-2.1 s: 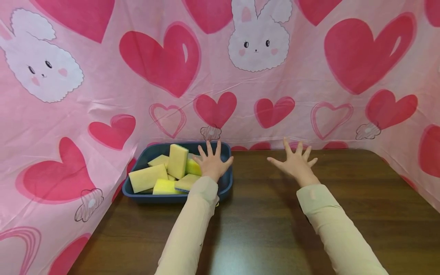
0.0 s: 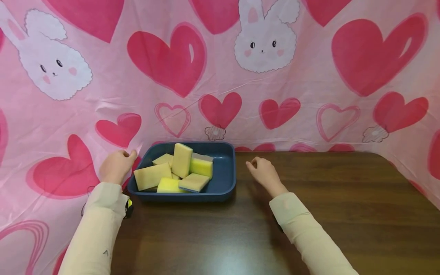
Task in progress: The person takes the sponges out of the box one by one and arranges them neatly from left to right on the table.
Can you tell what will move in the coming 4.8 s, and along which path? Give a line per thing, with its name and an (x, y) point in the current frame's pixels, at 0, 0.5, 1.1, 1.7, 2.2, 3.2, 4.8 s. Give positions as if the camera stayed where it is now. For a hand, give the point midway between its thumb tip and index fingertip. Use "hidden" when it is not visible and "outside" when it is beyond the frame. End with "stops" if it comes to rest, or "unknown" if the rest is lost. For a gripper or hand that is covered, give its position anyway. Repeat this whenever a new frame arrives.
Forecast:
dark blue plastic tray: (184, 172) (184, 172) (186, 172) (193, 175) (199, 177) (222, 184) (257, 194)
bright yellow sponge: (201, 167) (201, 167) (202, 168) (207, 171) (214, 174) (235, 179) (270, 189)
pale yellow sponge: (194, 183) (194, 183) (195, 183) (201, 187) (209, 190) (232, 198) (271, 211)
left hand: (130, 158) (124, 171) (131, 175) (137, 176) (144, 176) (163, 184) (194, 193)
right hand: (249, 165) (238, 169) (237, 176) (241, 181) (250, 180) (272, 188) (311, 199)

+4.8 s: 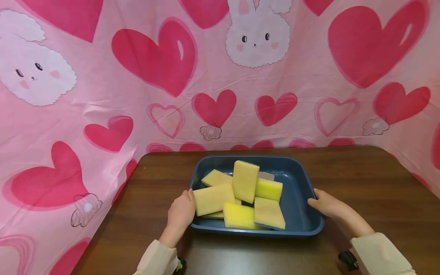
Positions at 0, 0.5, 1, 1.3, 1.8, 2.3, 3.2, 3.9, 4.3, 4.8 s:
dark blue plastic tray: (254, 195) (259, 197) (263, 199) stops
bright yellow sponge: (267, 189) (273, 191) (276, 193) stops
pale yellow sponge: (269, 213) (275, 215) (279, 217) (281, 219) stops
left hand: (189, 196) (194, 198) (196, 202) (196, 205) (195, 206) (196, 202) stops
right hand: (311, 198) (316, 199) (321, 200) (322, 202) (322, 201) (322, 201) (313, 184) (288, 195) (286, 195) (290, 191)

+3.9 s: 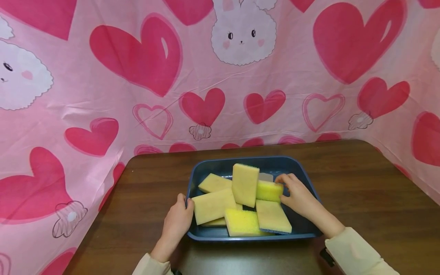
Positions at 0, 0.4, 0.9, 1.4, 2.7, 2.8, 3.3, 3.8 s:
bright yellow sponge: (268, 191) (268, 192) (270, 191) (273, 186) (284, 161) (286, 159) (298, 147) (308, 145)
right hand: (279, 192) (277, 192) (280, 189) (285, 185) (306, 165) (307, 163) (319, 154) (325, 154)

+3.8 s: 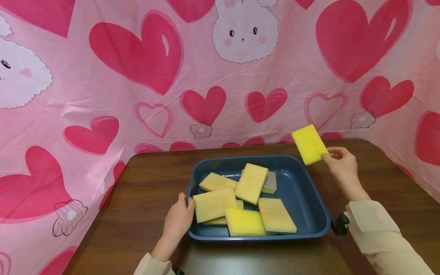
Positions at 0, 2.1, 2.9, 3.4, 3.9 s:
bright yellow sponge: (310, 144) (311, 164) stops
right hand: (327, 153) (328, 175) stops

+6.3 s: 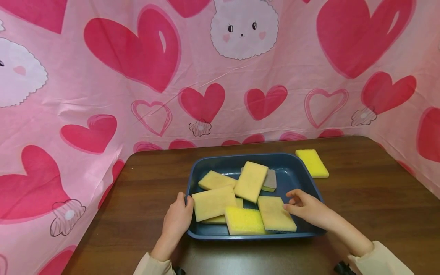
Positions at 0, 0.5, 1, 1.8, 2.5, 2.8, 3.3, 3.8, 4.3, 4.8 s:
pale yellow sponge: (276, 214) (276, 214) (276, 214) (276, 212) (278, 210) (280, 208) (283, 202) (289, 195) (295, 187) (309, 169)
right hand: (286, 203) (285, 210) (284, 213) (284, 211) (286, 207) (287, 205) (292, 199) (299, 193) (308, 186) (325, 170)

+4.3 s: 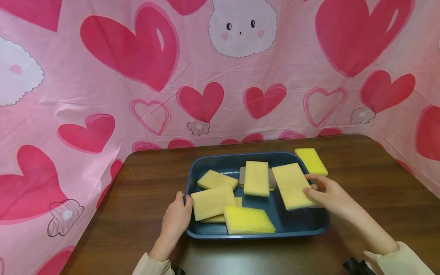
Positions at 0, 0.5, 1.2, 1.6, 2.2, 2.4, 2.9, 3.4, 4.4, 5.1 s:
pale yellow sponge: (294, 186) (308, 168) (328, 149) (335, 146) (337, 151) (337, 154) (335, 155) (335, 156) (333, 158) (332, 160)
right hand: (307, 185) (324, 169) (345, 151) (353, 148) (354, 153) (354, 154) (353, 154) (352, 156) (349, 158) (349, 161)

